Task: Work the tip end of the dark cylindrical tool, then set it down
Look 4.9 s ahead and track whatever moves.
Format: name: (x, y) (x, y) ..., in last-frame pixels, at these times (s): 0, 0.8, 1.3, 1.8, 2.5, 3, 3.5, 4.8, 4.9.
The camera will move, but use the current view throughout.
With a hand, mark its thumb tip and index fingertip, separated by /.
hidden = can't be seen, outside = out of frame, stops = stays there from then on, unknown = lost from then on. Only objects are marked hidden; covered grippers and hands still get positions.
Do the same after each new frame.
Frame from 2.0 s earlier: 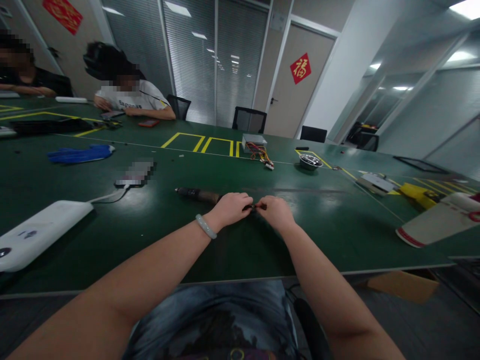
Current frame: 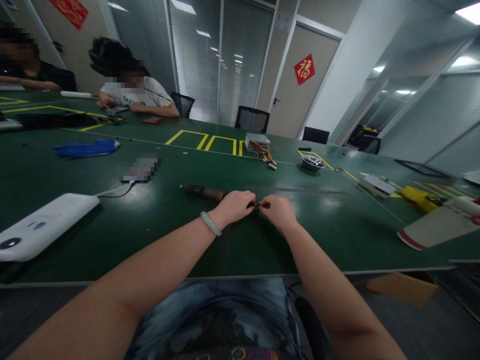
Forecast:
dark corded electric screwdriver: (219, 196) (220, 196) (316, 202) (331, 203) (333, 204) (333, 204) (333, 204) (254, 198) (237, 197)
left hand: (254, 208)/(252, 205) (255, 209)/(258, 200) (256, 211)/(261, 195) (258, 215)/(260, 202) (253, 215)/(261, 203) (254, 219)/(261, 212) (265, 226)/(259, 225) (264, 220)/(269, 190) (261, 218)/(266, 188)
right hand: (261, 207)/(260, 206) (260, 206)/(258, 205) (354, 217)/(352, 218) (349, 210)/(351, 204) (240, 214)/(233, 200) (252, 214)/(242, 194) (250, 220)/(248, 189) (269, 195)/(264, 194) (260, 194)/(254, 188)

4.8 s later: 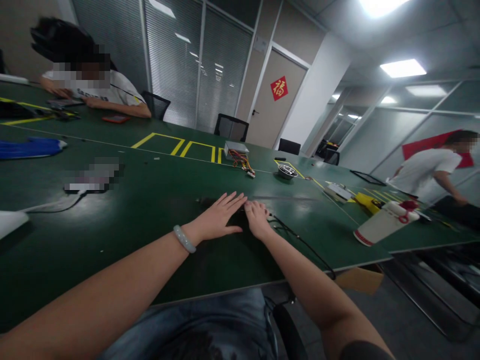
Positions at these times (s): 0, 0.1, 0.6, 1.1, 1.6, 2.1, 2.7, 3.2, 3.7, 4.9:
dark corded electric screwdriver: (233, 208) (215, 208) (207, 207) (192, 209) (199, 208) stops
left hand: (243, 230)/(248, 200) (239, 228)/(244, 197) (233, 216)/(240, 203) (215, 217)/(224, 207) (235, 215)/(237, 212) (239, 215)/(237, 212) (239, 215)/(237, 213) (238, 215)/(237, 213) (239, 215)/(238, 212) (237, 217)/(241, 204)
right hand: (247, 205)/(243, 203) (238, 203)/(233, 198) (266, 231)/(268, 230) (254, 216)/(255, 215) (245, 219)/(245, 219) (245, 217)/(245, 217) (245, 215)/(244, 215) (244, 216)/(242, 217) (245, 216)/(243, 215) (244, 212)/(242, 211)

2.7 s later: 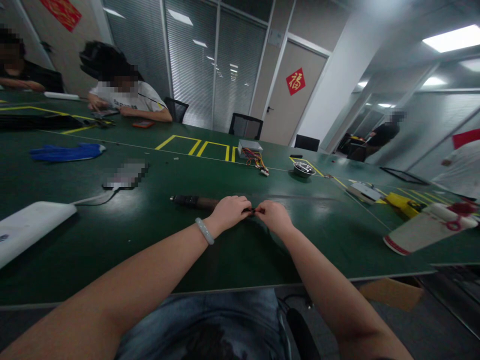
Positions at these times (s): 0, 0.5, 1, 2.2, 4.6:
dark corded electric screwdriver: (212, 205) (212, 204) (212, 204) (211, 204) (330, 211)
right hand: (257, 214)/(256, 213) (256, 214)/(254, 215) (257, 214)/(255, 214) (256, 210)/(254, 209) (229, 214)/(224, 201)

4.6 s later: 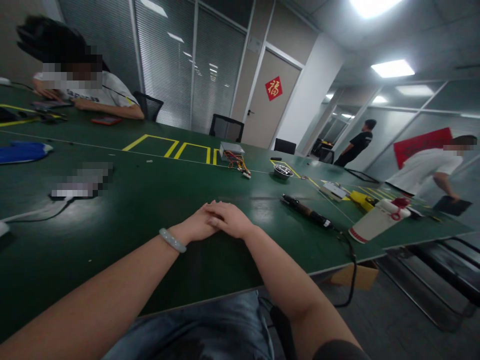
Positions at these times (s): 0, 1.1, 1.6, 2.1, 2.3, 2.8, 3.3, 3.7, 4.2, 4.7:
dark corded electric screwdriver: (306, 211) (275, 207) (209, 203) (203, 201) (202, 203) (195, 206) (196, 208) (194, 212) (199, 213) (199, 216)
right hand: (212, 219)/(207, 206) (276, 203)/(277, 207) (218, 206)/(213, 201) (248, 225)/(248, 210) (251, 219)/(251, 211) (253, 229)/(252, 222) (255, 210)/(253, 210) (244, 215)/(241, 214) (247, 225)/(252, 224) (252, 209)/(252, 210)

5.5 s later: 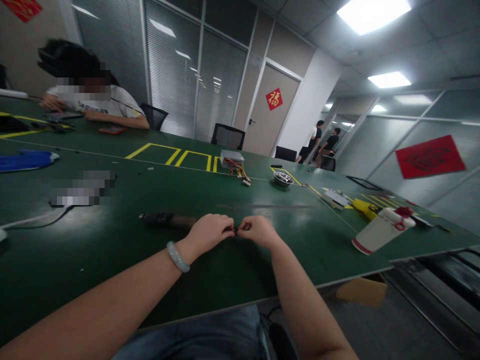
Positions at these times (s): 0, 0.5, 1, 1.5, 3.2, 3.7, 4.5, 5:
dark corded electric screwdriver: (188, 222) (188, 223) (188, 223) (188, 224) hidden (305, 219) stops
left hand: (234, 235)/(231, 232) (232, 234)/(230, 231) (232, 232)/(229, 230) (231, 233)/(229, 228) (226, 231)/(222, 215) (225, 230)/(222, 215) (222, 235)/(224, 217) unknown

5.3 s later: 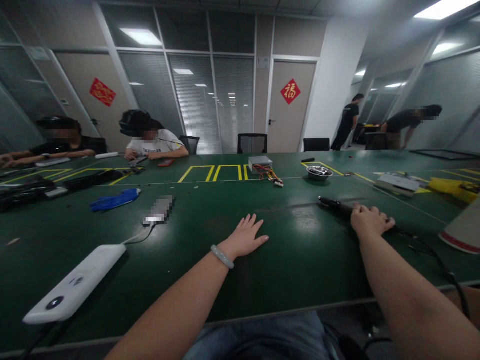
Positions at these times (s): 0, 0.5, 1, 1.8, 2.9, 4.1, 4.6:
dark corded electric screwdriver: (354, 213) (280, 220) (236, 226) (237, 228) (240, 230) (243, 227) (345, 219)
left hand: (268, 238)/(264, 221) (278, 243)/(275, 214) (266, 232)/(270, 210) (272, 236)/(272, 231) (274, 235)/(272, 234) (272, 236)/(276, 216) (267, 232)/(259, 216)
right hand: (358, 206)/(359, 210) (281, 212)/(281, 209) (279, 230)/(283, 226) (282, 226)/(285, 224) (281, 234)/(283, 232) (285, 224)/(284, 222) (394, 227)/(400, 239)

